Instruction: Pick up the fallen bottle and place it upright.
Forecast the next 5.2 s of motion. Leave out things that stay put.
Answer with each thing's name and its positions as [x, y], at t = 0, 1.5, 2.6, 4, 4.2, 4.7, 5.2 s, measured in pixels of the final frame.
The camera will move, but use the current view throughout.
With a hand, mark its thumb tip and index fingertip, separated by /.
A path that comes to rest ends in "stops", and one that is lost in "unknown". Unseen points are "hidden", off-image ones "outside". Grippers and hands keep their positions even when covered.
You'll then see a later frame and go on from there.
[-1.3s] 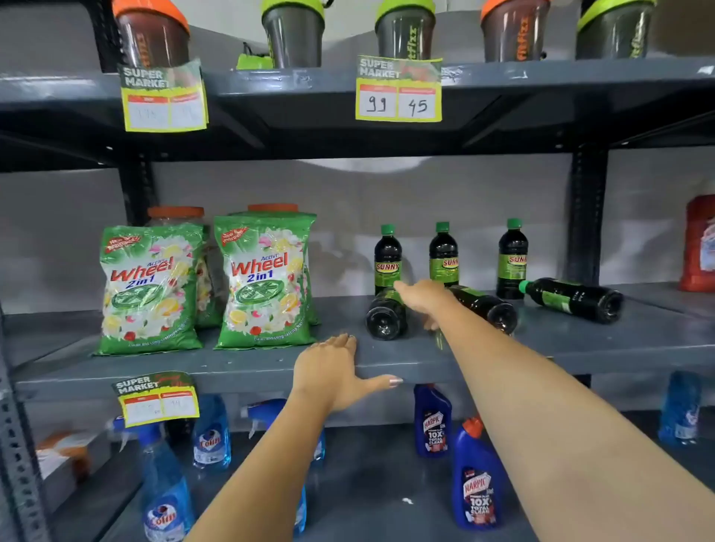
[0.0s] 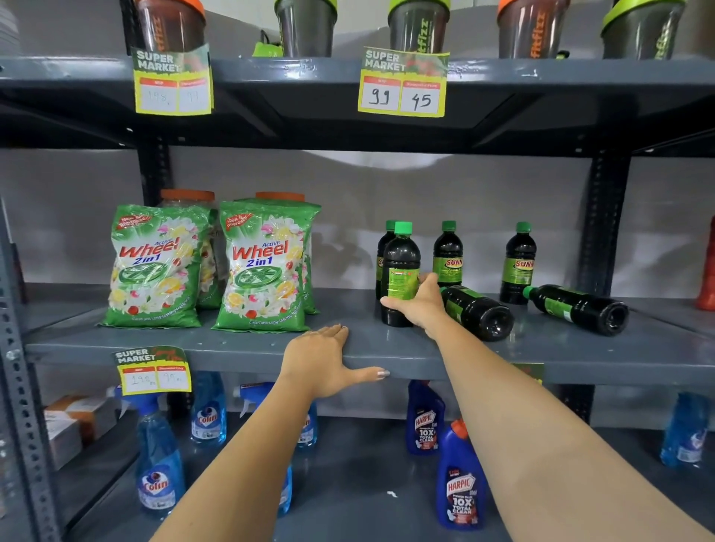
dark Sunny bottle with green cap: [476, 312] [476, 312] [476, 312] [480, 303] [479, 281] [475, 279] [471, 279]
left hand: [384, 373]/[347, 330] [385, 373]/[344, 333] [386, 371]/[346, 331] [473, 366]/[465, 351] stops
right hand: [380, 301]/[415, 283] [377, 311]/[415, 290] [379, 330]/[405, 301] [469, 287]/[484, 296] [469, 283]/[483, 286] [454, 313]/[478, 287] [458, 316]/[473, 293]

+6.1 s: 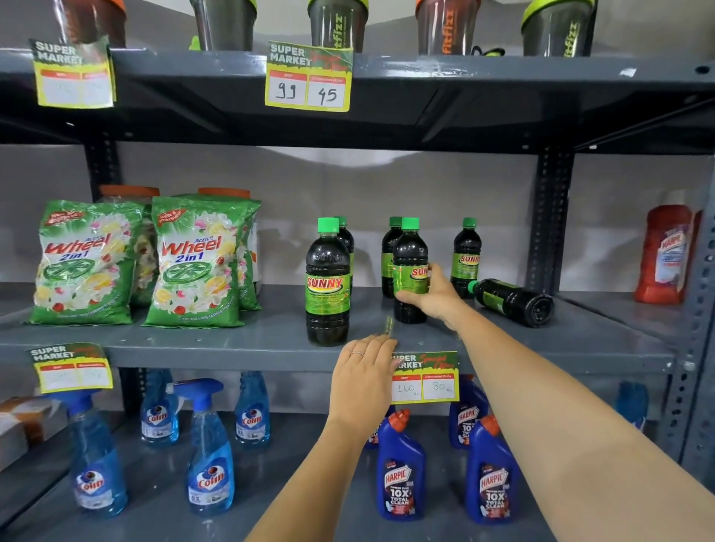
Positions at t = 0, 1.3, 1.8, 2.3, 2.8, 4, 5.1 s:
dark Sunny bottle with green cap: [513, 302] [513, 302] [513, 302] [513, 302] [516, 302] [488, 269] [485, 268]
left hand: [395, 361]/[390, 346] [394, 363]/[390, 345] [392, 362]/[387, 343] [435, 349]/[434, 326] [485, 362]/[461, 343] stops
right hand: [395, 296]/[419, 268] [387, 304]/[411, 292] [388, 315]/[416, 300] [532, 240]/[542, 240] [493, 276]/[517, 282] [471, 298]/[488, 284] [473, 298]/[483, 279]

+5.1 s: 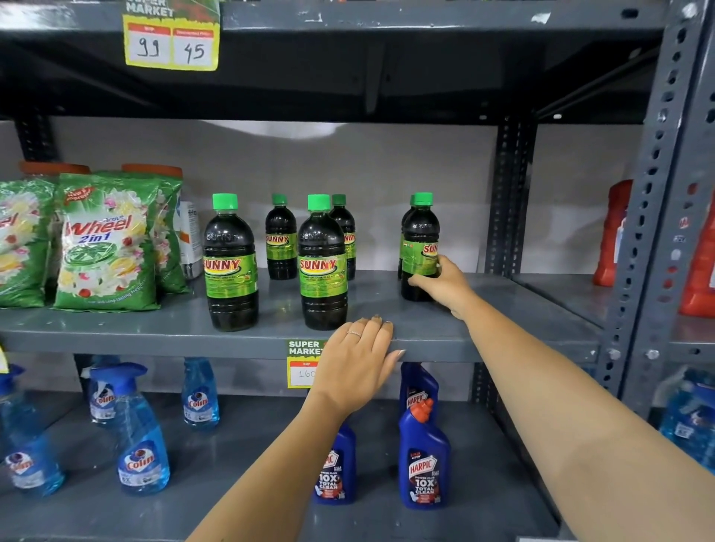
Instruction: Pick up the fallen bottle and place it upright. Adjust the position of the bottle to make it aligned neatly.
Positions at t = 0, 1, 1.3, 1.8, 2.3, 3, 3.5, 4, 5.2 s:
dark Sunny bottle with green cap: [420, 249] [416, 250] [419, 254] [423, 264] [423, 265] [424, 265] [426, 266] [430, 267] [432, 269]
left hand: [397, 346]/[382, 324] [397, 347]/[383, 324] [397, 348]/[381, 326] [397, 347]/[380, 328] [398, 347]/[382, 329] [352, 299]/[317, 277] [361, 304]/[330, 281] [360, 304]/[335, 285] [235, 253]/[218, 241]
right hand: [407, 281]/[422, 261] [400, 283]/[432, 265] [401, 291]/[433, 270] [403, 308]/[435, 282] [402, 309]/[435, 284] [403, 313]/[420, 285] [405, 314]/[423, 284] [411, 318]/[424, 289] [417, 279]/[453, 240]

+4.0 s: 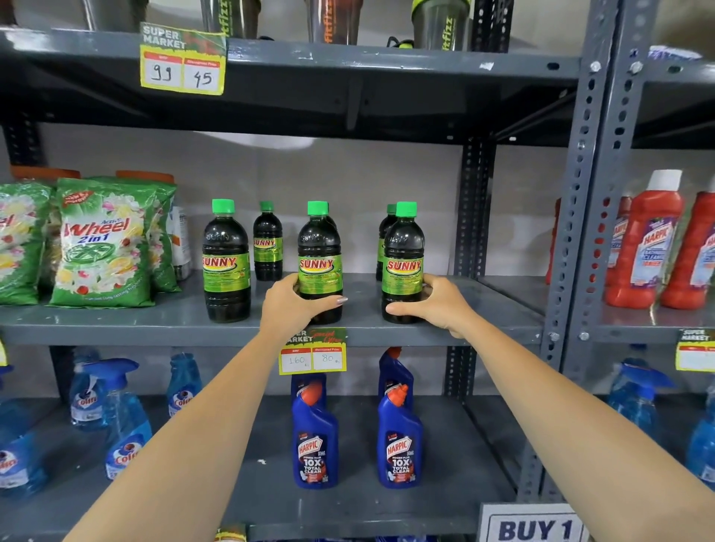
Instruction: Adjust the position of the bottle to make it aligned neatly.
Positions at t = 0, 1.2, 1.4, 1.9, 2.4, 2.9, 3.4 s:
left hand: [343, 297]/[321, 282] [236, 249]/[218, 240] [232, 290]/[179, 267] [240, 316]/[225, 301] [239, 320]/[225, 300] [239, 320]/[230, 302] [240, 312]/[202, 278]
right hand: [387, 309]/[398, 285] [392, 272]/[421, 240] [307, 299]/[351, 260] [302, 315]/[331, 291] [299, 316]/[325, 290] [296, 315]/[320, 288] [307, 296]/[348, 271]

